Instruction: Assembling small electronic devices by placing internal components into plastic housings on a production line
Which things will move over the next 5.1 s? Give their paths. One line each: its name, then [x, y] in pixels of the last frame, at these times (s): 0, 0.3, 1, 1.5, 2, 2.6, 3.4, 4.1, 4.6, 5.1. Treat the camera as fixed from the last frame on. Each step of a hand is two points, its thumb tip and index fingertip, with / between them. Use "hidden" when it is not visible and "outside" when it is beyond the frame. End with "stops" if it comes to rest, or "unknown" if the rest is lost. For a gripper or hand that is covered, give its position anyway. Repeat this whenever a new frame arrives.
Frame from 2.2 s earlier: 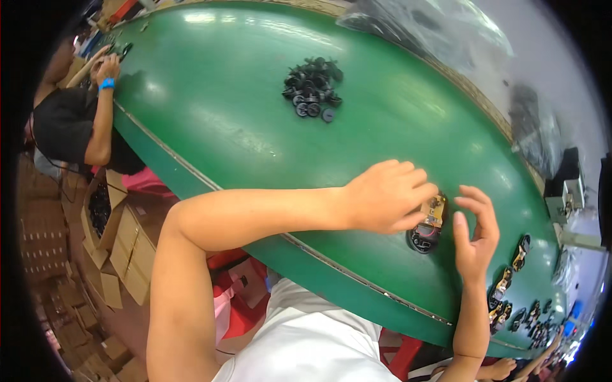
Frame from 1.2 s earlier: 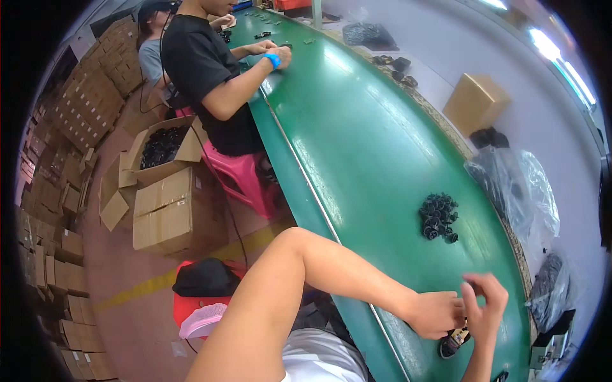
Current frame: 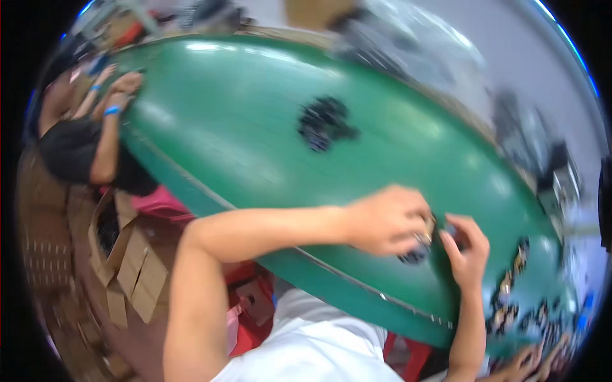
black mouse base with yellow circuit board: [419, 241] [422, 234] [417, 239] [419, 245] [422, 242] [442, 242] [508, 254] stops
black scroll wheel: [449, 231] [440, 227] hidden hidden hidden hidden [509, 240] stops
left hand: [410, 246]/[422, 235] [404, 234]/[414, 226] [414, 220]/[419, 211] [416, 222]/[418, 217] [417, 222]/[420, 214] [398, 208]/[423, 202] [390, 247]/[410, 248] [386, 242]/[406, 240] [380, 254]/[393, 250] [372, 254]/[390, 253]
right hand: [445, 235]/[452, 218] [433, 234]/[446, 218] [426, 229]/[433, 212] [429, 229]/[436, 222] [430, 230]/[433, 217] [401, 258]/[419, 234] [401, 246]/[409, 226] [408, 245]/[412, 224] [407, 250]/[410, 232] [416, 251]/[414, 236]

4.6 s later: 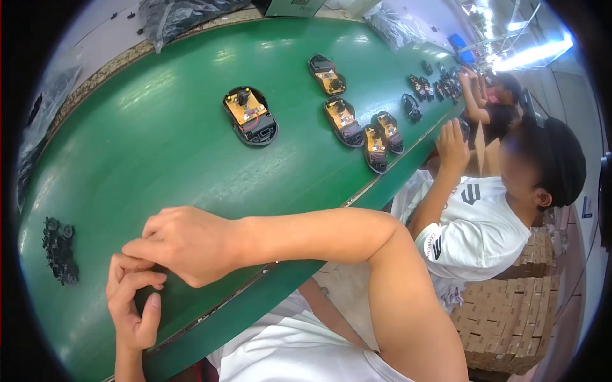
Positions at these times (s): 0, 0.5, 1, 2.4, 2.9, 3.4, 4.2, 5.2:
left hand: [154, 300]/[157, 281] [153, 308]/[156, 289] [158, 294]/[157, 274] [147, 305]/[134, 259] [144, 262]/[142, 233] [168, 303]/[163, 300] [171, 316]/[168, 312] [167, 314]/[161, 307]
right hand: [164, 262]/[140, 258] [163, 260]/[141, 260] [166, 272]/[140, 260] [155, 221]/[154, 216] [165, 198]/[146, 212] [162, 290]/[141, 269] [174, 317]/[134, 290] [170, 311]/[134, 288]

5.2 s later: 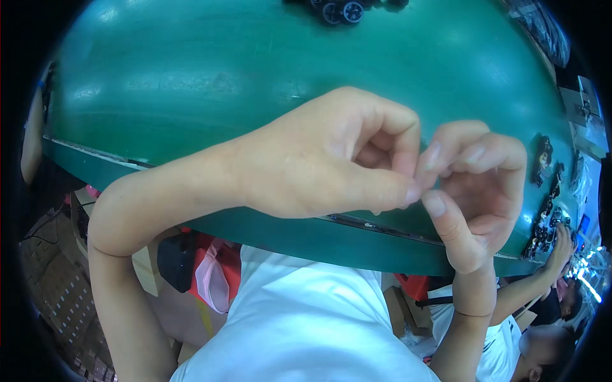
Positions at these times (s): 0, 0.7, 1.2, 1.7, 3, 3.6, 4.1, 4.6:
left hand: [414, 203]/[404, 184] [419, 200]/[400, 184] [410, 198]/[393, 187] [407, 193]/[398, 182] [398, 204]/[386, 195] [393, 215]/[399, 199] [384, 217]/[395, 203] [395, 215]/[398, 205]
right hand: [420, 204]/[472, 153] [415, 192]/[446, 160] [413, 198]/[428, 166] [421, 199]/[416, 128] [405, 211]/[414, 128] [402, 217]/[404, 136] [419, 230]/[409, 139] [415, 225]/[414, 136]

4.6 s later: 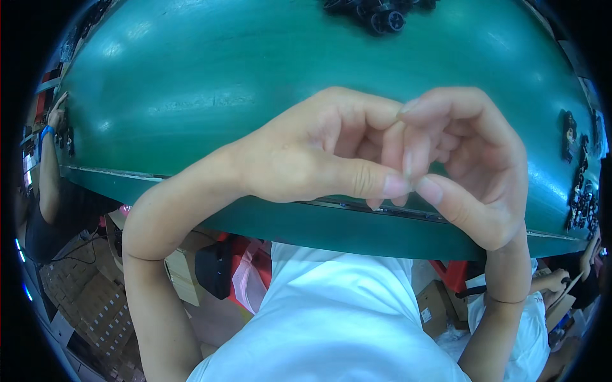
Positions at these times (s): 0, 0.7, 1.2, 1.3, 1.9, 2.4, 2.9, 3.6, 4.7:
left hand: [402, 195]/[405, 184] [407, 199]/[401, 189] [405, 201]/[410, 189] [405, 201]/[411, 190] [405, 202]/[401, 194] [402, 234]/[399, 209] [372, 111]/[380, 86] [359, 117]/[379, 101] [341, 102]/[355, 88]
right hand: [424, 203]/[405, 107] [418, 207]/[401, 113] [426, 202]/[400, 132] [426, 203]/[402, 135] [421, 198]/[409, 134] [418, 232]/[408, 160] [401, 224]/[414, 205] [387, 204]/[398, 195] [406, 170]/[405, 156]

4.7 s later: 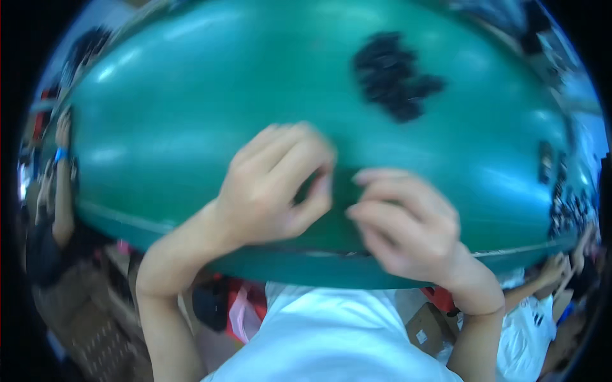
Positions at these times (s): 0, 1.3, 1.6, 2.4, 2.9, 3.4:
left hand: [311, 171]/[319, 164] [354, 200]/[373, 193] [361, 218]/[368, 210] [388, 233]/[381, 239] [402, 218]/[390, 216] [406, 195]/[401, 195]
right hand: [364, 219]/[360, 210] [411, 206]/[395, 163] [418, 220]/[399, 175] [396, 228]/[395, 224] [411, 221]/[416, 205] [456, 126]/[492, 85]

